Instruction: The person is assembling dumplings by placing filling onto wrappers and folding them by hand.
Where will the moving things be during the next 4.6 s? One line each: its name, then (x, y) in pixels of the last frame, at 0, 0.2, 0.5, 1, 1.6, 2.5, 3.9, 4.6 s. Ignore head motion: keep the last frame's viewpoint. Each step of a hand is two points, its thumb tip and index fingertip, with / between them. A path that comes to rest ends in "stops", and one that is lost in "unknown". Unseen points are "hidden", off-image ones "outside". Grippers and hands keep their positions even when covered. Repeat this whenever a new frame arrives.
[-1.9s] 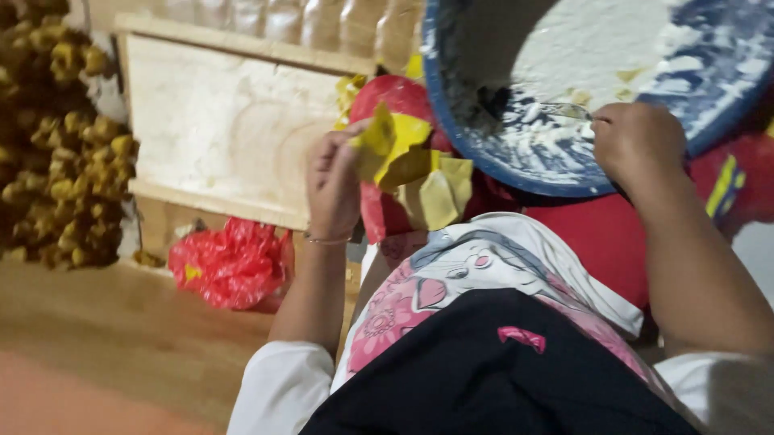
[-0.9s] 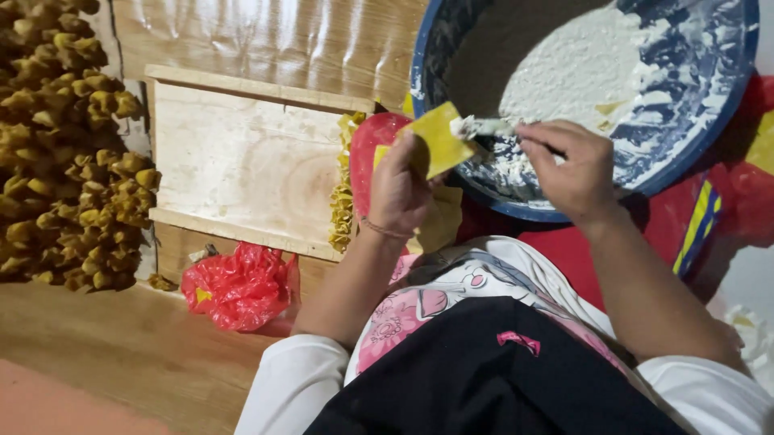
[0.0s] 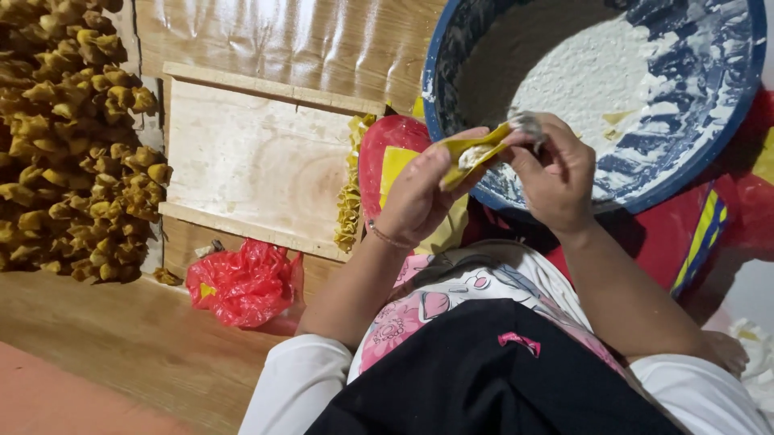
metal fork: (527, 130) (545, 134) (518, 140) (529, 134) (527, 152) (520, 136) (552, 133) (474, 155)
yellow dumpling wrapper: (474, 155) (483, 146) (473, 154) (474, 176) (312, 239) (328, 241) stops
yellow dumpling wrapper: (397, 167) (397, 167) (397, 167) (397, 167) (397, 167) (397, 167) (388, 178) (446, 154)
left hand: (457, 153)/(467, 139) (461, 162)/(460, 140) (464, 157)/(469, 146) (475, 179)/(480, 161) (318, 235)/(319, 238) (327, 239)/(330, 230) (373, 173)/(372, 177) (415, 148)/(435, 141)
right hand: (499, 144)/(505, 136) (503, 146)/(512, 140) (481, 155)/(492, 136) (486, 153)/(503, 137) (501, 142)/(503, 134) (512, 152)/(500, 136) (575, 150)/(581, 147) (490, 161)/(483, 152)

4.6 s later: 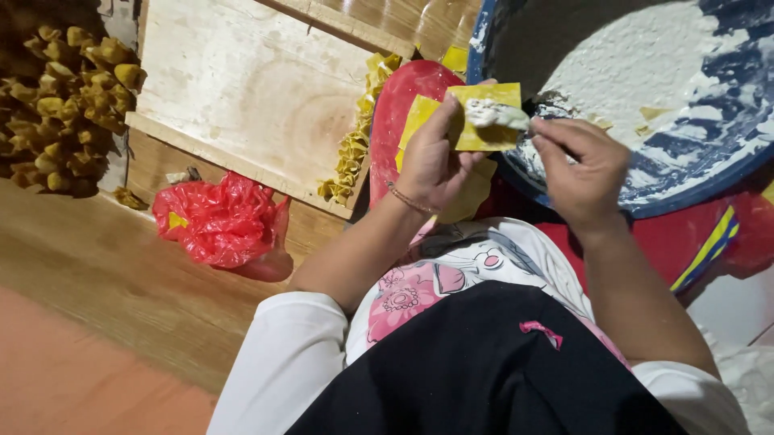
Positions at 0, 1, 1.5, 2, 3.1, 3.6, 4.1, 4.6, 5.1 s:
metal fork: (522, 123) (549, 145) (556, 134) (555, 135) (554, 130) (549, 136) (496, 152) (505, 152) (491, 145)
yellow dumpling wrapper: (486, 116) (502, 144) (497, 168) (318, 161) (329, 176) stops
pale yellow dumpling wrapper: (466, 197) (466, 197) (466, 197) (466, 197) (450, 188) (449, 168) (448, 162) (454, 158) (454, 153)
left hand: (453, 103)/(473, 98) (488, 148)/(493, 136) (489, 172)/(508, 155) (322, 160)/(320, 162) (440, 211)/(432, 204) (433, 190)/(437, 185) (414, 154)/(422, 149) (414, 141)/(417, 137) (438, 162)/(442, 154)
right hand: (538, 133)/(534, 122) (517, 142)/(521, 140) (512, 150)/(534, 123) (519, 132)/(536, 122) (568, 150)/(558, 138) (551, 157)/(548, 154) (473, 171)/(473, 164) (471, 171)/(478, 164) (451, 165)/(456, 157)

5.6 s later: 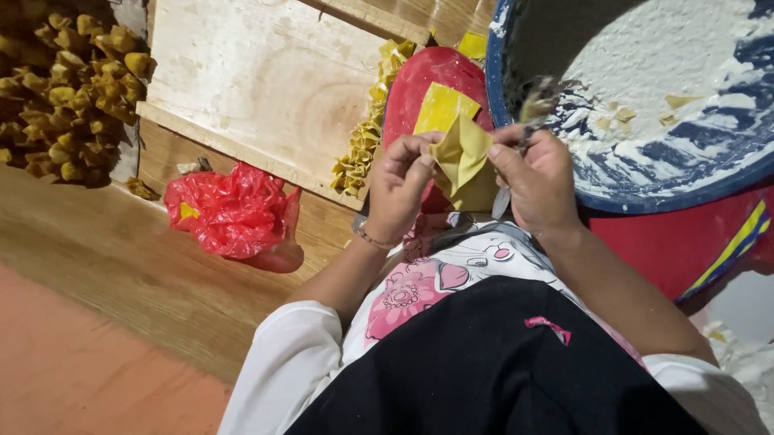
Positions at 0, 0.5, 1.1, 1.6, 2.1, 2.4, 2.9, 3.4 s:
metal fork: (527, 127) (490, 140) (554, 100) (584, 91) (570, 103) (533, 112) (564, 112) (605, 117)
pale yellow dumpling wrapper: (461, 152) (444, 148) (347, 119) (393, 120) (426, 98) (492, 103) (464, 109) (510, 135)
pale yellow dumpling wrapper: (474, 169) (468, 163) (496, 137) stops
left hand: (430, 153)/(434, 156) (437, 155)/(450, 127) (316, 116)/(332, 105) (357, 114)/(378, 96) (394, 92)/(412, 75) (461, 85)/(484, 80) (434, 97)/(456, 90) (488, 180)/(495, 116)
right hand: (487, 145)/(491, 133) (451, 158)/(461, 152) (569, 132)/(563, 115) (610, 119)/(606, 102) (586, 118)/(578, 114) (556, 128)/(554, 119) (561, 132)/(563, 120) (539, 130)/(539, 130)

